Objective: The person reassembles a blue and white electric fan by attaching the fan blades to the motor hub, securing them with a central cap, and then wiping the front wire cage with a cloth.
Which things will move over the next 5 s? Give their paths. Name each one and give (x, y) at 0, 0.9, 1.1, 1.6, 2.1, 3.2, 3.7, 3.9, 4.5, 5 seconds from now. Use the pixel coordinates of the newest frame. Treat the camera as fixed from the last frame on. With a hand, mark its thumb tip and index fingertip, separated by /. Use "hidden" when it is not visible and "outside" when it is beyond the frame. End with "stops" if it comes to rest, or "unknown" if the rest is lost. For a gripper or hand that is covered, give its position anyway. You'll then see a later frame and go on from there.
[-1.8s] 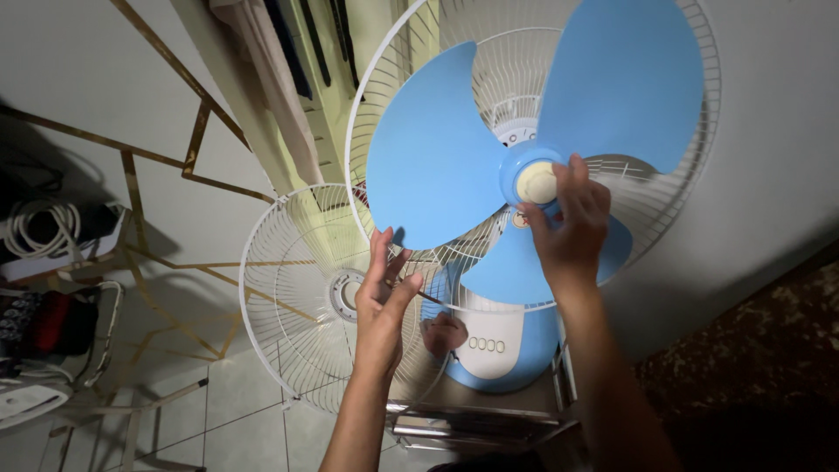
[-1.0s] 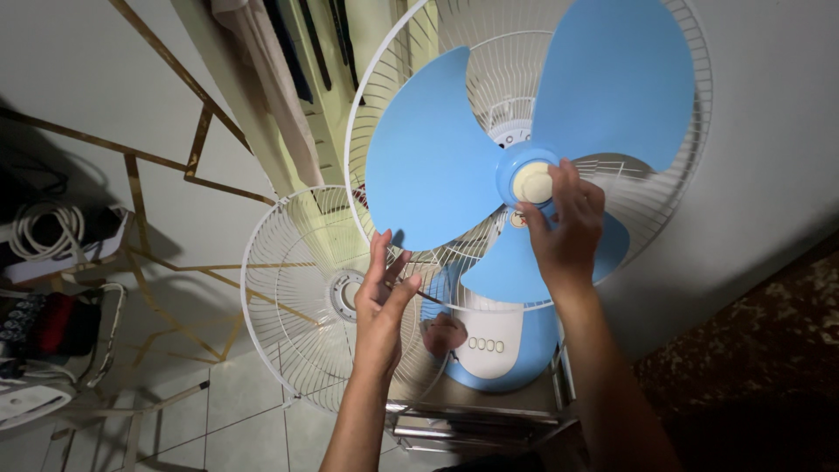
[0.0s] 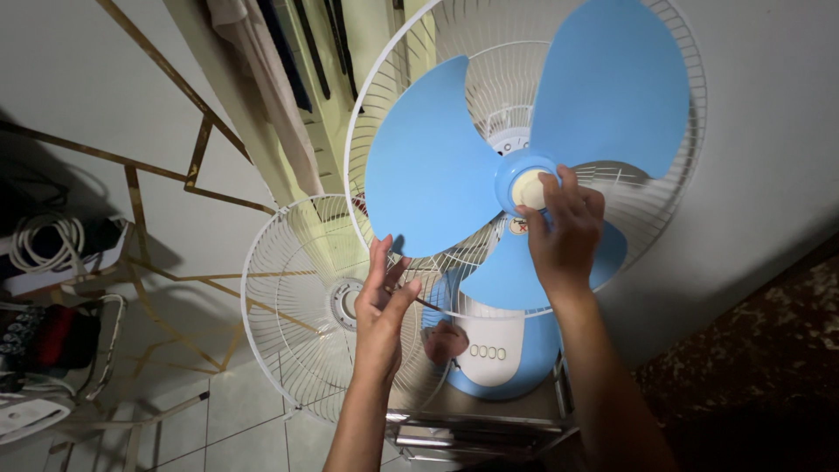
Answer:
left hand: (416, 285)/(388, 240) (417, 284)/(391, 240) (417, 284)/(391, 240) (417, 285)/(393, 242) (416, 285)/(394, 243) (415, 283)/(393, 242) (408, 283)/(386, 241) (411, 286)/(390, 243) (404, 289)/(388, 244) (389, 292)/(381, 247)
right hand: (526, 206)/(544, 178) (529, 209)/(536, 181) (540, 211)/(525, 185) (518, 210)/(546, 175) (524, 218)/(536, 179) (521, 209)/(538, 180) (523, 212)/(539, 186) (534, 209)/(530, 185) (530, 209)/(527, 178) (544, 206)/(548, 171)

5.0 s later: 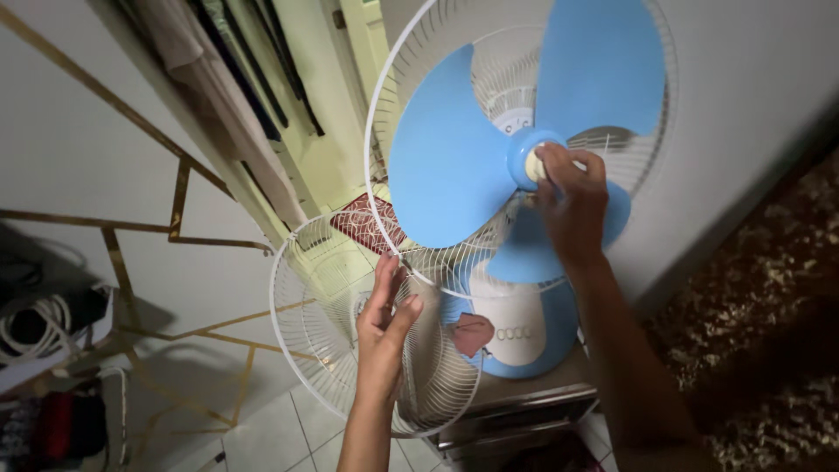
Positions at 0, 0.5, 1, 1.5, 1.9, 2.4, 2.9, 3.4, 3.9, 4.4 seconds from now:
cream round fan cap: (541, 163) (540, 160) (530, 171) stops
left hand: (416, 302)/(395, 260) (414, 303)/(394, 262) (422, 296)/(396, 255) (439, 300)/(405, 264) (439, 300)/(401, 265) (437, 290)/(401, 256) stops
right hand: (544, 185)/(541, 151) (531, 178)/(558, 145) (529, 183)/(533, 162) (522, 197)/(538, 164) (526, 200)/(541, 165) (519, 202)/(531, 170) (530, 198)/(526, 177) (521, 198)/(538, 165) (521, 200)/(543, 159) (535, 201)/(524, 173)

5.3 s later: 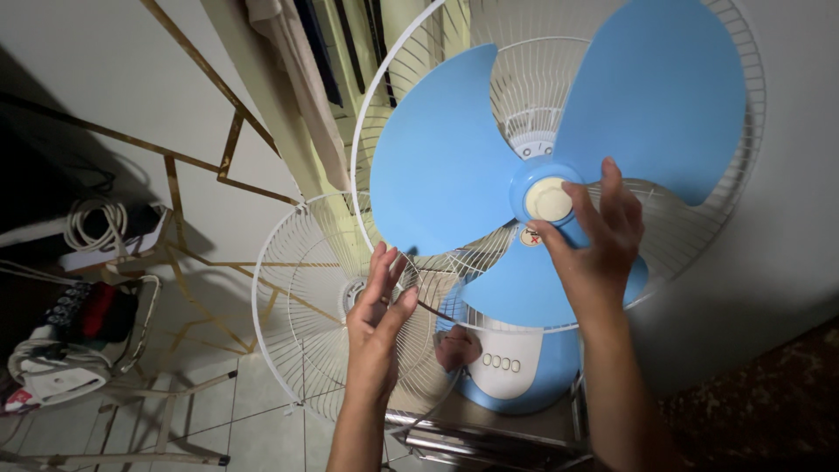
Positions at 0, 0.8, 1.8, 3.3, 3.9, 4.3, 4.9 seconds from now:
left hand: (412, 295)/(393, 251) (413, 300)/(394, 253) (420, 305)/(388, 266) (438, 298)/(406, 258) (436, 294)/(436, 278) (429, 285)/(429, 269) (403, 280)/(380, 251)
right hand: (532, 227)/(565, 192) (546, 220)/(546, 199) (534, 222)/(564, 194) (534, 224)/(568, 191) (528, 216)/(567, 187) (529, 222)/(560, 188) (556, 235)/(572, 198)

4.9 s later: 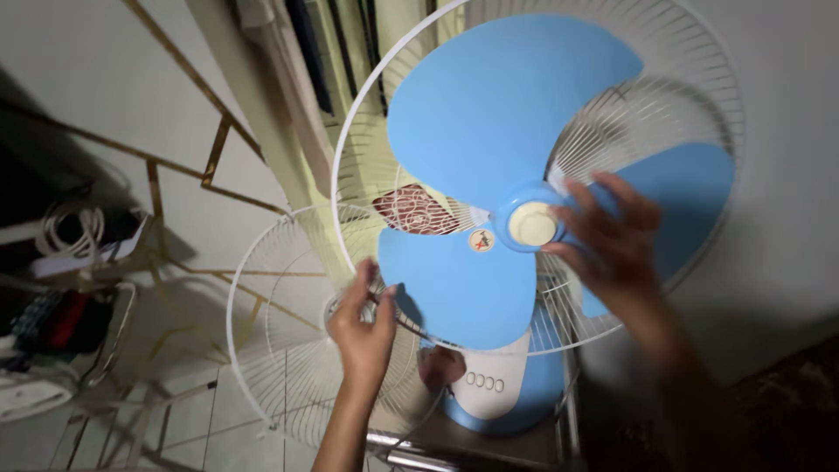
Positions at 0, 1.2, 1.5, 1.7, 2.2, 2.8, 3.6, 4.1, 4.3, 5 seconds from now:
cream round fan cap: (532, 224) (547, 218) (549, 218) (541, 226) (541, 219) (533, 229) (503, 213) stops
blue three-blade fan propeller: (530, 218) (537, 215) (540, 216) (538, 216) (538, 216) (529, 220) (496, 210) stops
white wire front fan cage: (346, 316) (346, 316) (346, 316) (346, 316) (346, 316) (346, 316) (346, 316) (346, 316) (327, 313) (331, 318)
small pink cloth: (440, 366) (440, 366) (440, 366) (440, 366) (440, 366) (440, 366) (440, 366) (440, 366) (413, 359) (325, 345)
left hand: (388, 289)/(366, 259) (528, 256)/(565, 221) (536, 254)/(567, 217) (460, 261)/(443, 222) (395, 287)/(361, 255) (374, 284)/(362, 262) (308, 310)/(294, 291) (253, 357)/(190, 350) (252, 364)/(217, 346) (265, 362)/(249, 343)
right hand: (543, 247)/(559, 211) (677, 209)/(687, 189) (673, 218)/(686, 199) (619, 250)/(633, 234) (515, 239)/(554, 204) (516, 247)/(541, 218) (404, 307)/(394, 295) (384, 384)/(369, 374) (432, 376)/(409, 372) (354, 327)/(347, 320)

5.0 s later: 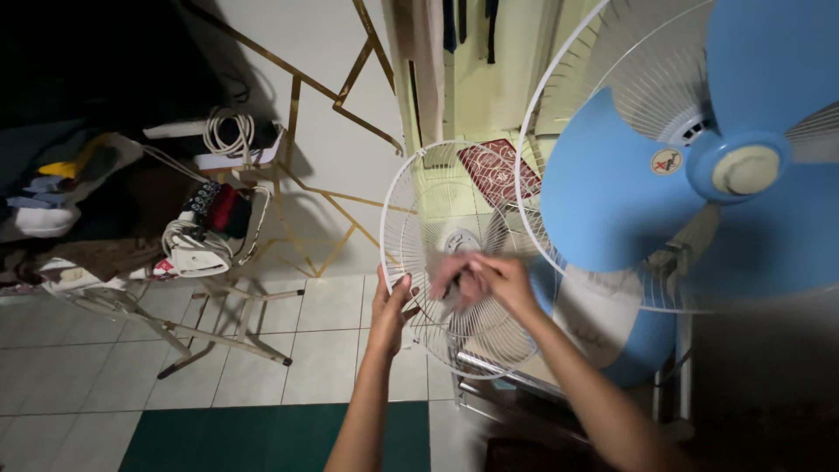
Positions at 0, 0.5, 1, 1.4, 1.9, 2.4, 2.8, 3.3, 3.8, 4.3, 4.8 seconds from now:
white wire front fan cage: (461, 254) (461, 256) (465, 252) (469, 246) (471, 254) stops
small pink cloth: (458, 277) (484, 327) (483, 332) (439, 306) (426, 231) (435, 221) (453, 184) (422, 199) (503, 196) (512, 245) (472, 235)
left hand: (406, 279)/(385, 262) (401, 275)/(384, 264) (409, 274)/(389, 260) (411, 268)/(396, 254) (417, 266)/(388, 238) (417, 265)/(388, 239) (421, 273)/(391, 245) (415, 274)/(387, 248) (414, 271)/(388, 246) (416, 267)/(388, 242) (423, 249)/(399, 222)
right hand: (476, 269)/(470, 262) (484, 340)/(478, 334) (488, 341)/(480, 332) (438, 292)/(433, 288) (434, 269)/(424, 246) (441, 255)/(435, 223) (439, 201)/(442, 174) (437, 227)/(421, 209) (506, 219)/(496, 197) (517, 241)/(517, 227) (490, 219)/(476, 210)

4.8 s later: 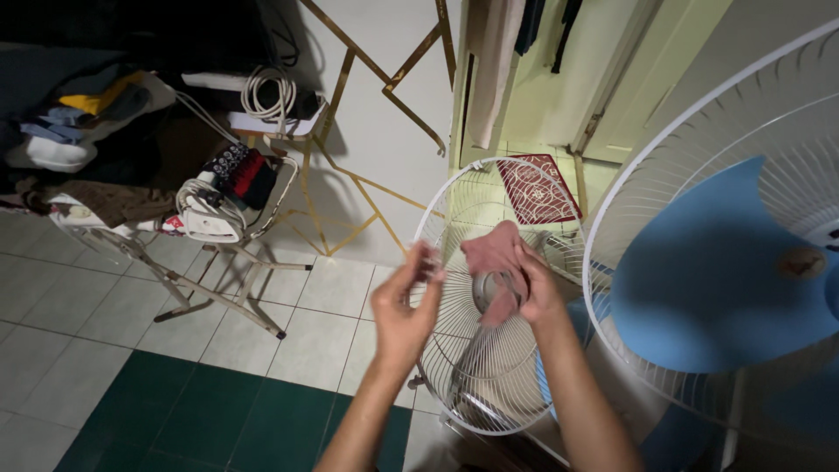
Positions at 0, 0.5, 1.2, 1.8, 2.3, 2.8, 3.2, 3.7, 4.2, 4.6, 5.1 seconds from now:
small pink cloth: (497, 262) (486, 286) (528, 355) (478, 258) (451, 257) (448, 257) (478, 233) (446, 228) (447, 247) (498, 240) (551, 243)
left hand: (443, 272)/(423, 236) (453, 270)/(456, 264) (513, 330)/(510, 284) (421, 269)/(415, 249) (422, 265)/(416, 243) (419, 266)/(414, 246) (421, 269)/(412, 246) (416, 268)/(411, 246) (418, 270)/(411, 248) stops
right hand: (520, 249)/(506, 234) (509, 275)/(498, 264) (496, 305)/(479, 302) (460, 254)/(468, 249) (427, 241)/(450, 209) (435, 236)/(451, 209) (470, 211)/(499, 186) (420, 233)/(442, 204) (427, 260)/(439, 229) (477, 250)/(509, 214) (562, 234)/(563, 221)

